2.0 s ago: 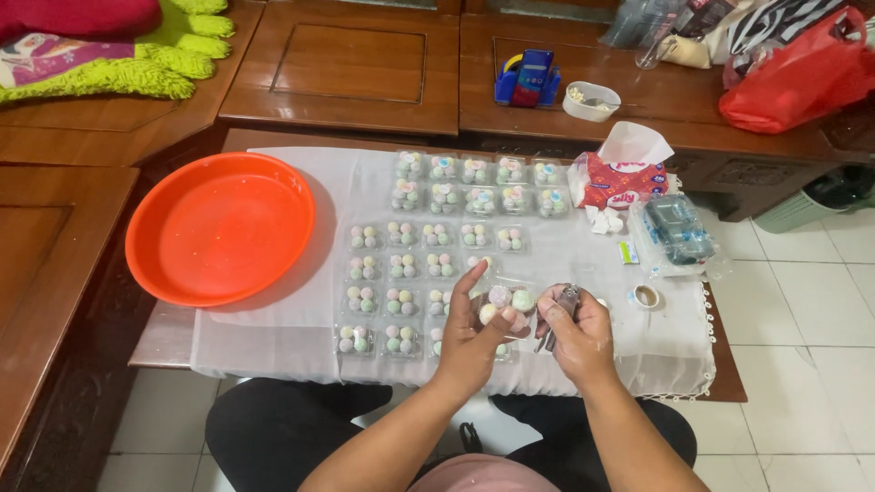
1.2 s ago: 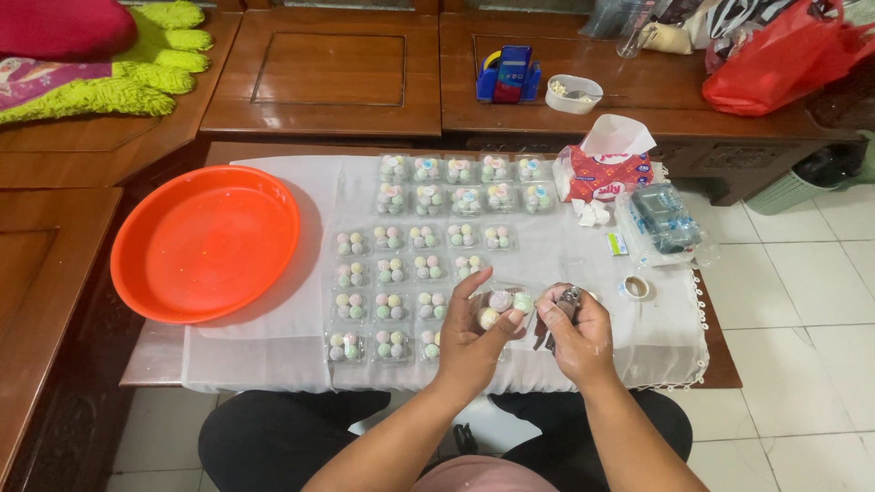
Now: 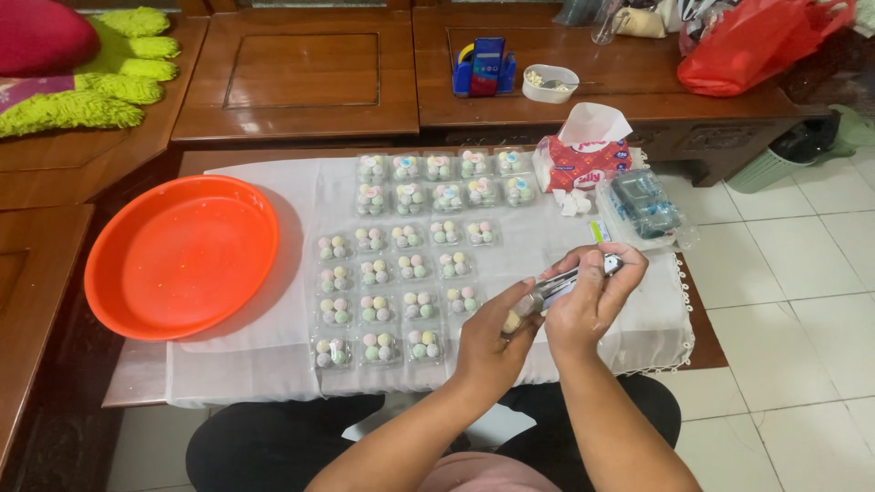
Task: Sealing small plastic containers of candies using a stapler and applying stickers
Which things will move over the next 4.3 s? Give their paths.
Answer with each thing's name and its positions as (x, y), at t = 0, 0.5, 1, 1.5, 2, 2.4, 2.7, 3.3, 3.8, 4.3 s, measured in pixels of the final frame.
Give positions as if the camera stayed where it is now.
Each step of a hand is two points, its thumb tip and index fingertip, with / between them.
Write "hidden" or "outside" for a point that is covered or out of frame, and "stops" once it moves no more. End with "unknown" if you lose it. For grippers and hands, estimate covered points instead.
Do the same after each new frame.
metal stapler: (571, 279) (577, 278) (590, 274) (558, 288) (596, 270) (577, 267) (580, 272) (595, 296) (614, 327) (617, 325)
clear plastic candy container: (521, 313) (533, 315) (519, 309) (524, 313) (499, 296) (530, 295) (540, 299) (529, 316) (504, 284) (486, 261)
left hand: (534, 323)/(528, 284) (544, 318)/(550, 285) (528, 325)/(511, 283) (530, 333)/(527, 300) (501, 298)/(497, 288) (543, 305)/(530, 268) (554, 305)/(553, 272) (532, 339)/(523, 296) (516, 325)/(520, 297) (494, 283)/(490, 254)
right hand: (594, 258)/(601, 251) (622, 246)/(617, 241) (636, 253)/(632, 247) (598, 269)/(586, 260) (636, 246)/(633, 248) (617, 247)/(620, 245) (624, 246)/(623, 244) (626, 271)/(622, 270) (635, 305)/(640, 303) (637, 301)/(640, 301)

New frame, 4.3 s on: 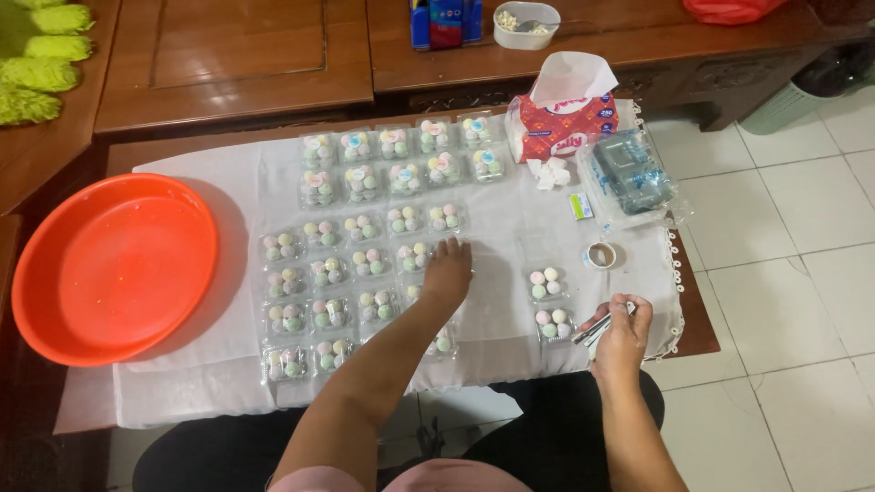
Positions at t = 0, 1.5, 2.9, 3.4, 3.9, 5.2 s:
metal stapler: (600, 325) (560, 316) (523, 305) (508, 312) (547, 286) (572, 276)
clear plastic candy container: (545, 283) (526, 275) (427, 350) (459, 358) (470, 334) (476, 319)
left hand: (469, 277)/(463, 244) (534, 283)/(524, 259) (446, 360)/(422, 309) (476, 355)/(470, 322) (486, 362)/(464, 306) (474, 332)/(468, 300)
right hand: (622, 298)/(626, 296) (553, 294)/(555, 299) (543, 276)/(552, 270) (545, 285)/(550, 270) (597, 257)/(597, 249) (594, 250)/(592, 246)

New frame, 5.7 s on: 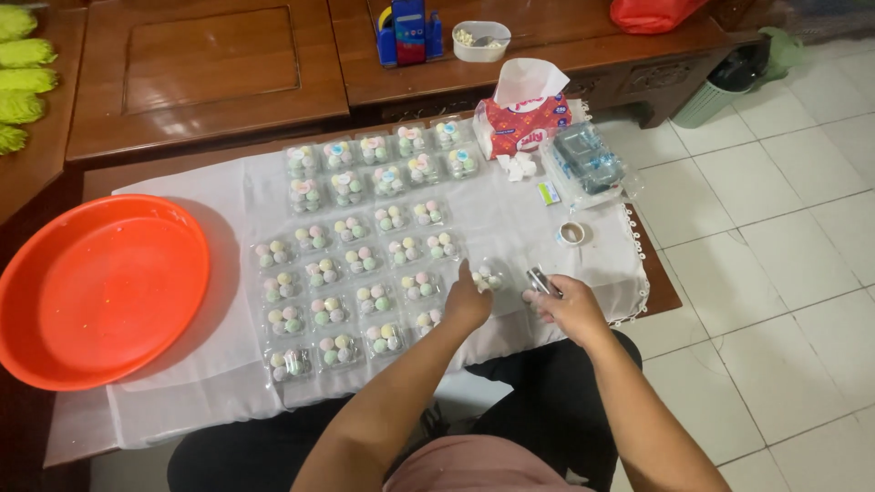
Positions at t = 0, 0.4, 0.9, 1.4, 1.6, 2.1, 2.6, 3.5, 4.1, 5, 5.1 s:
metal stapler: (541, 284) (487, 298) (448, 309) (391, 310) (397, 307) (437, 317) (421, 336) (416, 313) (376, 340) (355, 342) (359, 343)
small green and white staple box: (548, 193) (548, 193) (548, 193) (548, 193) (548, 193) (548, 193) (537, 191) (440, 284) (395, 315) (361, 328) (366, 329)
left hand: (487, 291)/(463, 264) (470, 311)/(471, 318) (445, 327)/(435, 319) (365, 278)/(393, 289) (373, 272)/(400, 284) (418, 282)/(439, 299) (429, 303)/(435, 317) (422, 275)/(430, 297) (392, 309)/(389, 319) (374, 316)/(367, 340) (379, 317)/(371, 341)
right hand: (531, 296)/(537, 291) (492, 310)/(491, 283) (464, 299)/(456, 301) (420, 367)/(420, 354) (420, 365)/(421, 343) (470, 253)/(476, 249) (529, 207)/(541, 203) (451, 308)/(439, 272) (416, 326)/(408, 301) (410, 324)/(406, 308) (411, 322)/(412, 312)

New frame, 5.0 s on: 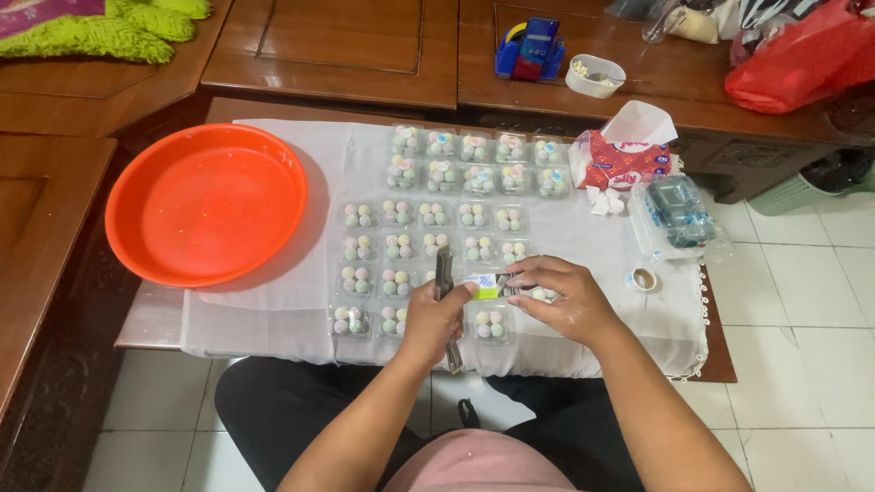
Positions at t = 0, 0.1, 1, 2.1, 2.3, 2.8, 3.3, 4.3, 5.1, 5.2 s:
metal stapler: (447, 303) (449, 306) (447, 307) (496, 305) (483, 307) (473, 299) (485, 286) (492, 274) (512, 316) (515, 313)
small green and white staple box: (484, 286) (488, 288) (486, 295) (522, 294) (587, 246) (626, 226) stops
left hand: (471, 284)/(458, 305) (474, 288)/(462, 307) (473, 292)/(459, 304) (513, 285)/(510, 308) (496, 275)/(504, 294) (472, 263)/(487, 277) (483, 248)/(500, 257) (488, 242)/(505, 249) (518, 293)/(525, 297) (523, 294)/(530, 293)
right hand: (510, 301)/(511, 285) (514, 298)/(516, 289) (529, 282)/(522, 290) (533, 298)/(534, 292) (602, 253)/(605, 252) (545, 288)/(531, 284) (491, 294)/(492, 274) (507, 296)/(517, 284) (528, 316)/(511, 329) (533, 318)/(515, 330)

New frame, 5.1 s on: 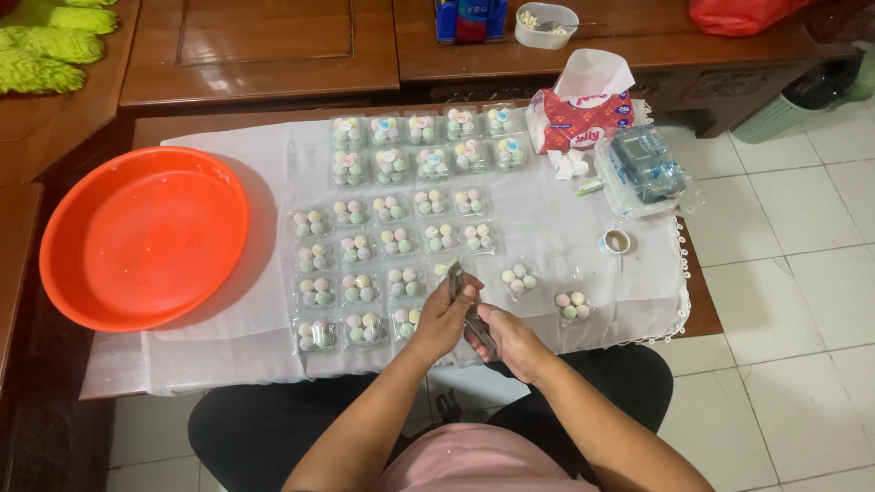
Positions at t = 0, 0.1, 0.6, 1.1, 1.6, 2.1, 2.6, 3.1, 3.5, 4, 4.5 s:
metal stapler: (469, 309) (471, 306) (500, 305) (617, 296) (589, 296) (542, 280) (509, 305) (527, 287) (557, 263) (555, 269) (583, 281)
clear plastic candy container: (518, 279) (518, 279) (518, 279) (513, 277) (508, 275) (490, 305) (476, 321) (488, 319) (480, 295) (509, 305) (503, 311)
left hand: (470, 286)/(479, 288) (474, 287)/(484, 283) (506, 284)/(515, 273) (515, 290)/(490, 264) (508, 274)/(496, 268) (494, 321)/(477, 292) (483, 334)/(477, 307) (495, 341)/(483, 293) (498, 304)/(472, 273) (524, 312)/(524, 273) (498, 300)/(482, 289)
right hand: (485, 306)/(472, 322) (490, 308)/(475, 322) (509, 321)/(498, 313) (604, 295)/(604, 281) (580, 298)/(604, 272) (527, 278)/(565, 248) (523, 290)/(529, 274) (573, 260)/(560, 251) (593, 238)/(597, 234) (605, 245)/(594, 239) (617, 258)/(615, 256)

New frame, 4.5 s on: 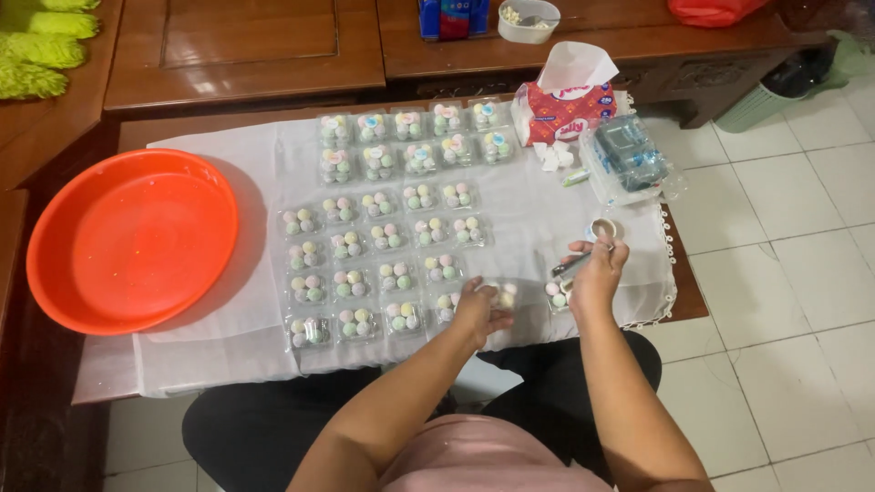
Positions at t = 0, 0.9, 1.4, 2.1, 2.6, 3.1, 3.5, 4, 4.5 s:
metal stapler: (574, 264) (626, 282) (635, 297) (628, 297) (606, 296) (548, 266) (514, 274) (516, 241) (515, 246)
clear plastic candy container: (498, 298) (485, 271) (479, 256) stops
clear plastic candy container: (558, 294) (558, 294) (558, 294) (559, 284) (553, 273) (500, 262) (461, 283) (455, 293) (458, 296)
left hand: (492, 287)/(476, 278) (494, 280)/(504, 261) (540, 252)/(540, 246) (560, 292)/(556, 279) (549, 277)/(536, 269) (508, 267)/(489, 230) (464, 288)/(440, 248) (458, 298)/(431, 256) (462, 297)/(435, 254)
right hand: (607, 239)/(605, 238) (654, 258)/(656, 261) (653, 271)/(644, 278) (642, 273)/(636, 279) (605, 274)/(604, 282) (531, 257)/(532, 259) (497, 270)/(497, 272) (529, 217)/(549, 194) (536, 224)/(549, 203)

